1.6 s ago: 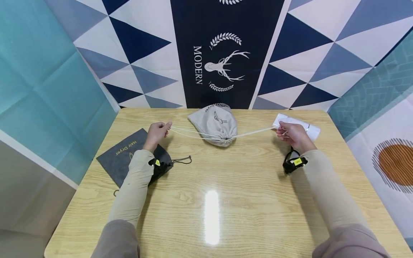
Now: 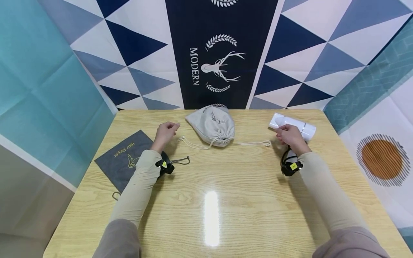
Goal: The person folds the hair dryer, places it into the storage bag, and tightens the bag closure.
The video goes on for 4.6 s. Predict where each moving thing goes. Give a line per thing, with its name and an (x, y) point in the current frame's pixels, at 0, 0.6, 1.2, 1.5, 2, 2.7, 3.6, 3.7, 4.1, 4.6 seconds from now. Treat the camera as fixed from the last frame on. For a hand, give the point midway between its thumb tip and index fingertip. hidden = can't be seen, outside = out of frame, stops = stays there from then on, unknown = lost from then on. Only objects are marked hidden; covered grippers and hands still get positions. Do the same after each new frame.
white folding hair dryer with black cord: (301, 130) (301, 130) (301, 130) (302, 133) (294, 135) (280, 139) (276, 139) (275, 137) (270, 134) (257, 129)
left hand: (186, 125) (218, 115) (257, 122) (267, 130) (268, 134) (273, 138) (270, 139) (269, 137) (262, 134) (250, 130)
right hand: (283, 129) (298, 129) (307, 143) (304, 144) (298, 146) (291, 148) (291, 157) (291, 154) (283, 152) (273, 149)

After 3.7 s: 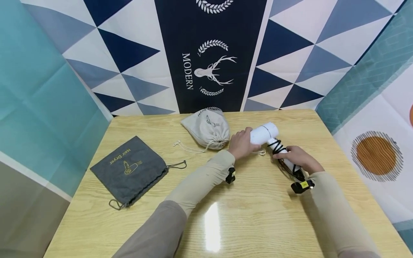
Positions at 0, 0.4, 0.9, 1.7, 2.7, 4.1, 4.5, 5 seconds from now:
white folding hair dryer with black cord: (267, 138) (262, 135) (249, 131) (227, 134) (210, 141) (207, 145) (205, 149) (202, 155)
left hand: (263, 138) (257, 135) (244, 132) (224, 136) (207, 145) (205, 146) (206, 141) (206, 140)
right hand: (285, 154) (277, 152) (267, 149) (247, 152) (234, 157) (232, 160) (230, 163) (226, 168)

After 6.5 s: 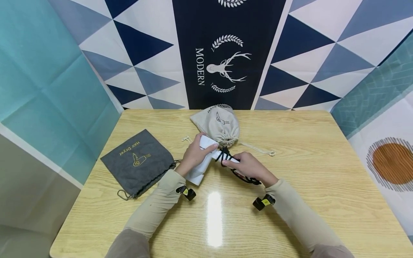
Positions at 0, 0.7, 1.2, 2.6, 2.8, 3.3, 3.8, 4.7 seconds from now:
left hand: (218, 138) (217, 133) (216, 132) (210, 130) (211, 129) stops
right hand: (237, 165) (237, 162) (236, 161) (237, 141) stops

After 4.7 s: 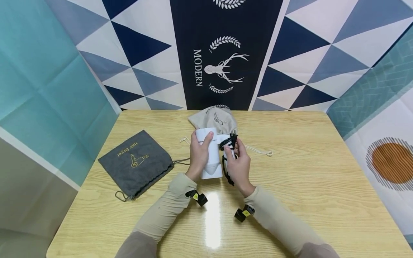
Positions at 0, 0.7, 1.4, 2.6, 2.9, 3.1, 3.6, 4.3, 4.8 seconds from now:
left hand: (212, 130) (211, 132) (210, 133) (208, 134) (205, 132) (202, 131) (205, 134) (204, 143) (190, 155)
right hand: (237, 141) (236, 143) (235, 142) (234, 142) (232, 146) (229, 151) (231, 152) (235, 153) (239, 153)

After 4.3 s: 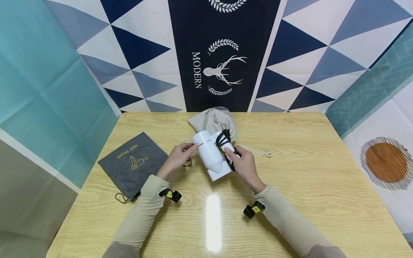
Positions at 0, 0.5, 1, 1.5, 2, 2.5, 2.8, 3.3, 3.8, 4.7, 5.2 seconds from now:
white folding hair dryer with black cord: (215, 153) (217, 153) (219, 153) (219, 153) (221, 152) (220, 153) (218, 155) (214, 160) (208, 164) (206, 168) (204, 171)
dark gray drawstring bag: (134, 165) (134, 165) (134, 165) (135, 164) (136, 163) (142, 161) (146, 160) (157, 159) (162, 159) (168, 160) (169, 159)
left hand: (203, 145) (189, 157) (174, 171) (167, 176) (169, 171) (176, 162) (180, 157) (186, 149) (190, 145) (196, 149) (200, 146)
right hand: (234, 154) (238, 154) (239, 153) (239, 152) (241, 151) (239, 152) (237, 154) (232, 157) (227, 161) (222, 168) (218, 170)

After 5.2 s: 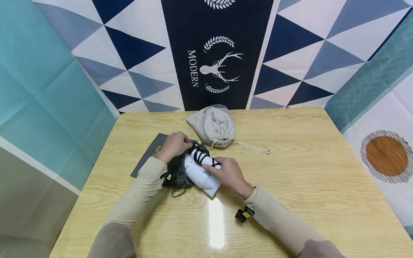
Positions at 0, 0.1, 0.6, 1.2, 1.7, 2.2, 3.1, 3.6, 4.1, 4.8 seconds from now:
dark gray drawstring bag: (166, 159) (166, 159) (167, 158) (169, 153) (172, 153) (172, 152) (179, 154) (179, 157) stops
left hand: (198, 145) (199, 143) (202, 140) (199, 147) (200, 154) (198, 157) (207, 159) (206, 164) (205, 168) (204, 168)
right hand: (216, 169) (215, 169) (212, 166) (214, 160) (212, 161) (220, 163) (209, 157) (207, 164) (220, 158) (212, 160)

